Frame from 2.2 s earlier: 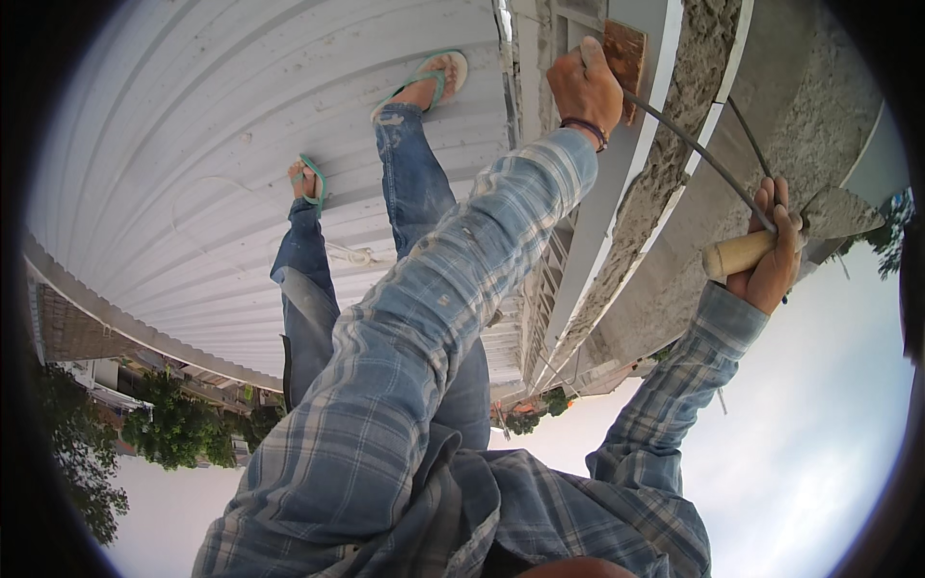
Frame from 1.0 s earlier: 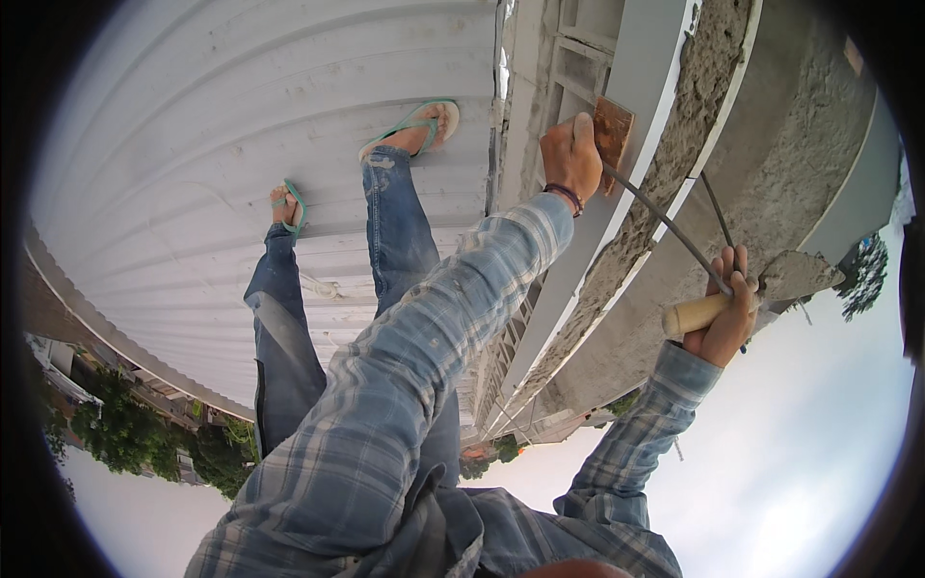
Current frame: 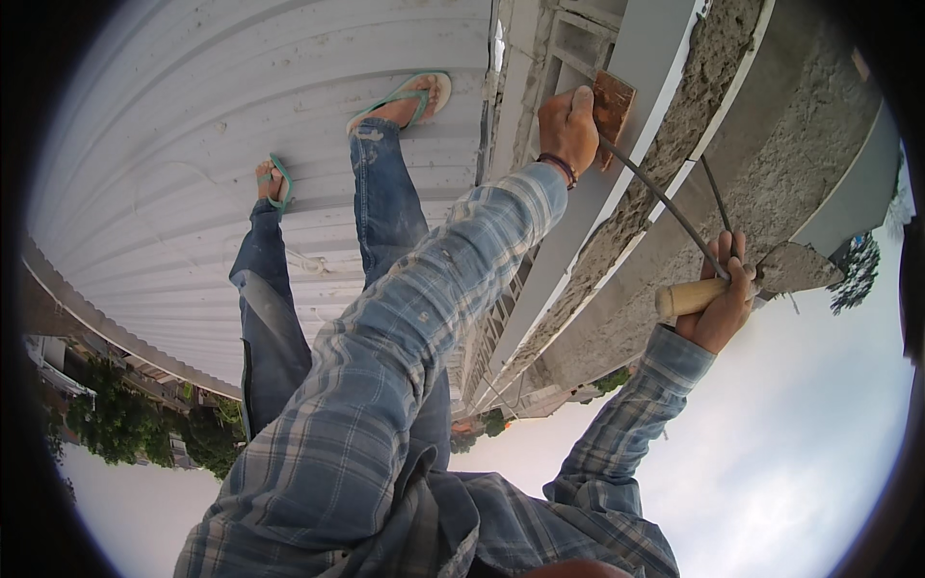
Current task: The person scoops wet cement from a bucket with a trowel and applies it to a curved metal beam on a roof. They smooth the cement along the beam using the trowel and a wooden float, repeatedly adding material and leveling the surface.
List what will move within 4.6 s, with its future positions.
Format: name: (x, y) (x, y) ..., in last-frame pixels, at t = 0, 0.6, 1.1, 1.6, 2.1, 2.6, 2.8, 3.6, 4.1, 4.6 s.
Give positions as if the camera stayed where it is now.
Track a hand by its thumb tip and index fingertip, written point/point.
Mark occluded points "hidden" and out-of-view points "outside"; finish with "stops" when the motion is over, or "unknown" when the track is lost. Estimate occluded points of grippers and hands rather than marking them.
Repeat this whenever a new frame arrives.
pointed trowel with wooden handle: (754, 280) (753, 281) (735, 274) (686, 281) (625, 290) (614, 284) (574, 298) (400, 354) (458, 388) (505, 367)
bent rebar clamp: (682, 223) (679, 221) (648, 201) (692, 204) (651, 181) (685, 200) (688, 318) stops
left hand: (586, 89)/(584, 115) (581, 86)/(588, 110) (601, 27)/(560, 12) (765, 104)/(763, 83) (659, 107)/(635, 92) (642, 110)/(620, 95) (655, 89)/(640, 73) outside (365, 274)/(360, 252) (278, 332)/(270, 317)
right hand: (739, 261)/(740, 263) (734, 261)/(735, 258) (739, 253)/(720, 233) (674, 291)/(654, 275) (616, 285)/(600, 276) (605, 288)/(589, 282) (568, 308)/(550, 308) (375, 375)/(371, 367) (446, 392)/(440, 383) (499, 372)/(493, 363)

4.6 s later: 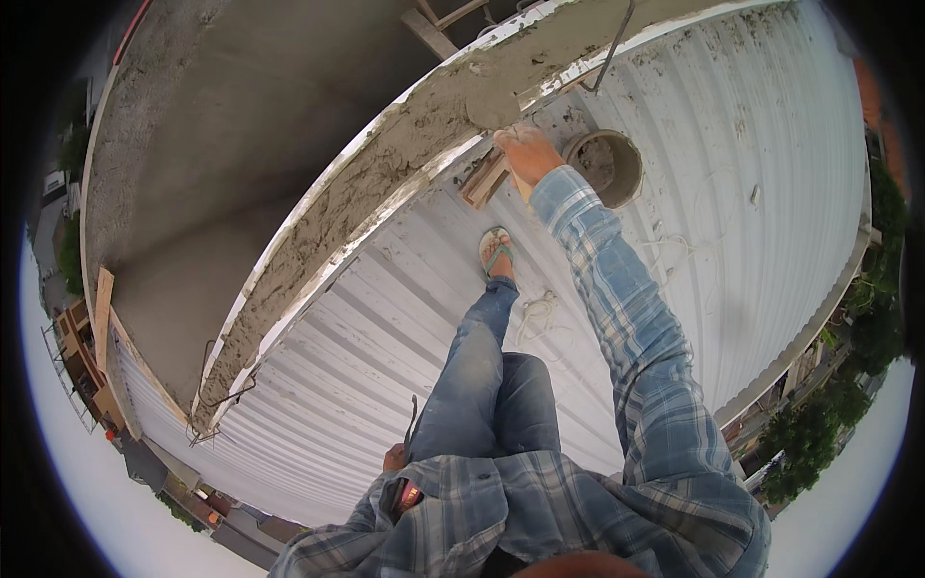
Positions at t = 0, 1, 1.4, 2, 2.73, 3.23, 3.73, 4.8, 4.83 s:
pointed trowel with wooden handle: (494, 111) (497, 121) (460, 167) (454, 159) (426, 167) (514, 118) (566, 55) (429, 159) (414, 177)
left hand: (409, 447)/(408, 444) (528, 443)/(528, 441) (547, 473)/(550, 474) (517, 478)/(524, 478) (518, 464)/(523, 463) (483, 462)/(488, 462) (465, 459)/(471, 457) (452, 454)/(453, 452) (449, 452)/(450, 450)
right hand: (501, 132)/(507, 136) (525, 156)/(530, 154) (496, 192)/(506, 182) (487, 196)/(500, 185) (470, 196)/(477, 182) (523, 159)/(526, 168) (572, 88)/(574, 107) (458, 188)/(472, 169) (450, 209)/(462, 193)

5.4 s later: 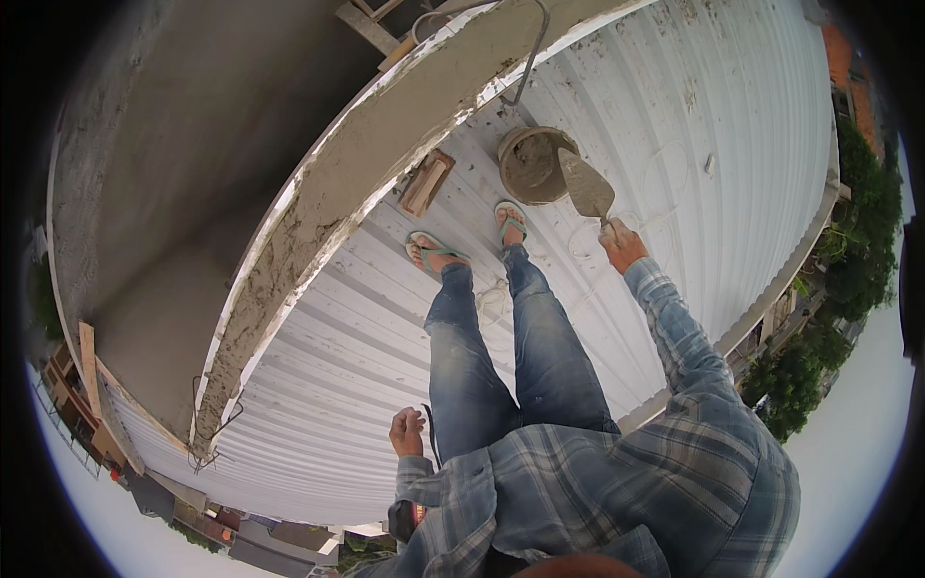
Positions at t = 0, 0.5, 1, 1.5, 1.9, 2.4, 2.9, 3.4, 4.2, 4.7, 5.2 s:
pointed trowel with wooden handle: (588, 191) (548, 165) (540, 181) (507, 135) (509, 123) (485, 109) (407, 134) (355, 266) (565, 190) (535, 231) (399, 343)
cement bucket: (536, 165) (536, 165) (536, 165) (536, 165) (536, 165) (536, 165) (536, 165) (536, 165) (540, 162) (506, 243) (357, 370)
left hand: (410, 411)/(411, 409) (439, 436)/(437, 438) (433, 445)/(432, 447) (396, 425)/(396, 425) (388, 425)/(389, 424) (386, 424)/(387, 423) (387, 423)/(389, 423) (388, 411)/(390, 409) (521, 184)/(492, 174) (516, 236)/(502, 262) (361, 382)/(381, 389)
right hand: (598, 240)/(600, 234) (552, 185)/(559, 182) (543, 214)/(547, 213) (530, 187)/(513, 195) (515, 169)/(509, 177) (480, 151)/(486, 154) (440, 164)/(456, 150) (399, 295)/(409, 273) (575, 223)/(573, 211) (554, 243)/(553, 239) (436, 359)/(433, 336)

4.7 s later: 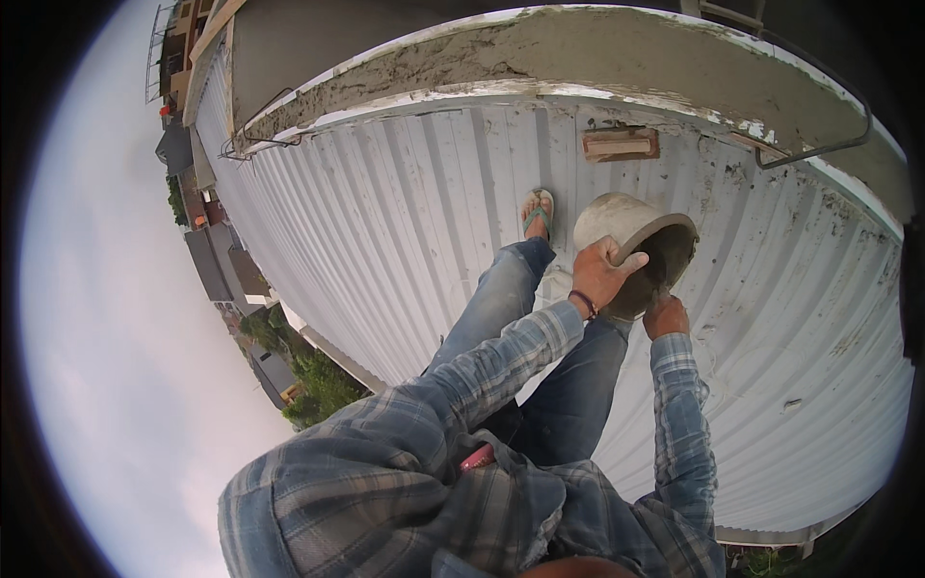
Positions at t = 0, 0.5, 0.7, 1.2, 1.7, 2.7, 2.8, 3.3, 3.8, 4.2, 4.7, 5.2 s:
pointed trowel with wooden handle: (658, 277) (465, 217) (442, 140) (456, 67) (487, 89) (503, 48) (483, 55) (532, 48) (534, 72) (423, 105) (381, 165) (376, 144)
cement bucket: (637, 254) (372, 195) (315, 190) (296, 206) (314, 213) (310, 198) (311, 196) (300, 192) (303, 193) (294, 182) (243, 165) (272, 159)
left hand: (647, 261)/(612, 264) (401, 210)/(409, 233) (356, 205)/(367, 228) (319, 218)/(324, 234) (316, 231)/(329, 234) (293, 229)/(309, 223) (296, 228)/(312, 224) (299, 222)/(316, 220) (296, 215)/(313, 214) (294, 202)/(305, 208) (289, 173)/(292, 190) (283, 176)/(304, 173)
right hand: (659, 304)/(662, 301) (475, 263)/(495, 246) (458, 200)/(484, 172) (461, 115)/(496, 108) (480, 129)/(483, 138) (524, 89)/(537, 74) (508, 86)/(520, 69) (515, 84)/(520, 106) (520, 105)/(551, 116) (418, 137)/(435, 149) (384, 200)/(392, 193) (379, 174)/(402, 191)

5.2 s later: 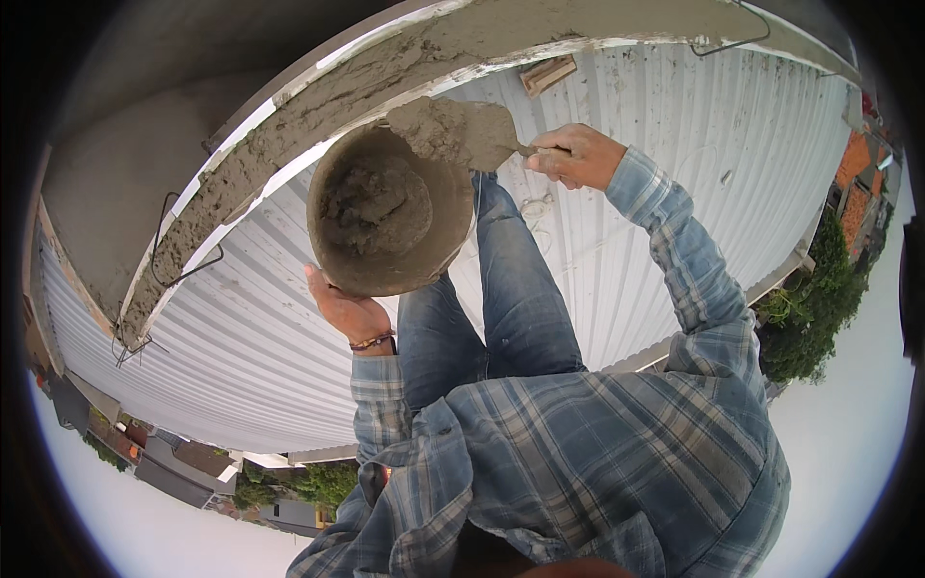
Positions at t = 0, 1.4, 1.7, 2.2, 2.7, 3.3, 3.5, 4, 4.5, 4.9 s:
pointed trowel with wooden handle: (477, 137) (532, 34) (493, 41) (451, 90) (430, 93) (369, 114) (400, 63) (439, 52) (419, 39) (418, 63)
cement bucket: (390, 207) (351, 270) (344, 279) (345, 277) (349, 275) (341, 285) (340, 287) (347, 283) stops
left hand: (307, 272)/(332, 247) (297, 335)/(318, 315) (299, 338)/(314, 318) (295, 346)/(314, 329) (297, 341)/(320, 335) (299, 348)/(318, 341) (305, 353)/(320, 343) (304, 350)/(326, 345) (302, 347)/(324, 335) (304, 341)/(327, 331)
right hand: (534, 161)/(553, 169) (547, 64)/(539, 86) (527, 59)/(530, 85) (481, 118)/(481, 134) (444, 128)/(440, 152) (394, 149)/(409, 139) (440, 108)/(449, 82) (476, 86)/(475, 66) (475, 82)/(478, 77) (440, 80)/(447, 101)

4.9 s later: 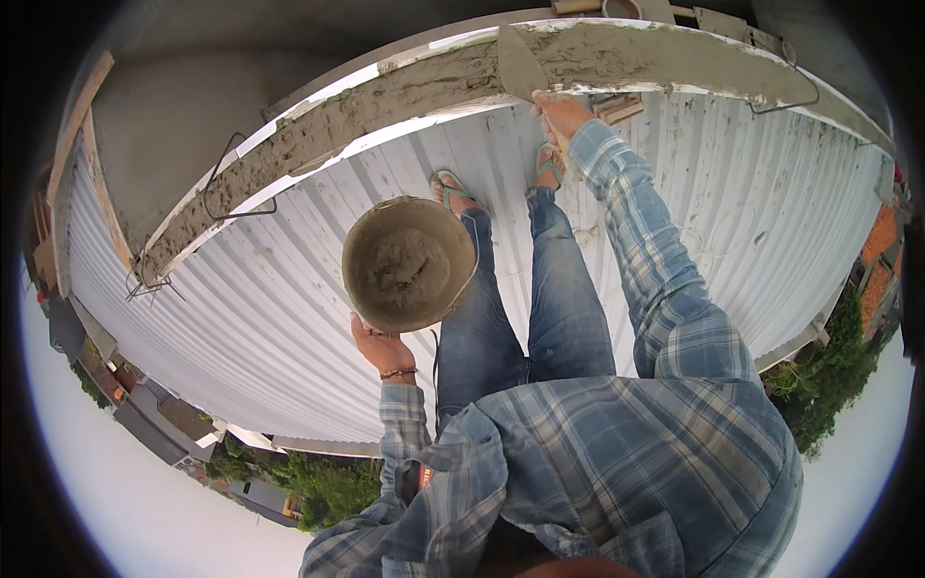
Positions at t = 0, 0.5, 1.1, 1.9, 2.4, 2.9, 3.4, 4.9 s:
pointed trowel with wooden handle: (522, 71) (689, 74) (680, 64) (535, 86) (554, 71) (557, 70) (458, 101) (499, 71)
cement bucket: (409, 264) (419, 256) (431, 244) (428, 241) (413, 246) (400, 246) stops
left hand: (350, 317)/(377, 312) (350, 314)/(373, 297) (360, 301)/(389, 289) (358, 294)/(385, 288) (349, 297)/(369, 293) (343, 303)/(362, 301) (339, 309)/(359, 298) (346, 299)/(364, 290)
right hand: (541, 91)/(542, 113) (675, 97)/(681, 103) (678, 92)/(666, 110) (553, 121)/(565, 122) (564, 106)/(565, 129) (577, 98)/(582, 120) (483, 133)/(501, 127) (514, 101)/(509, 122)

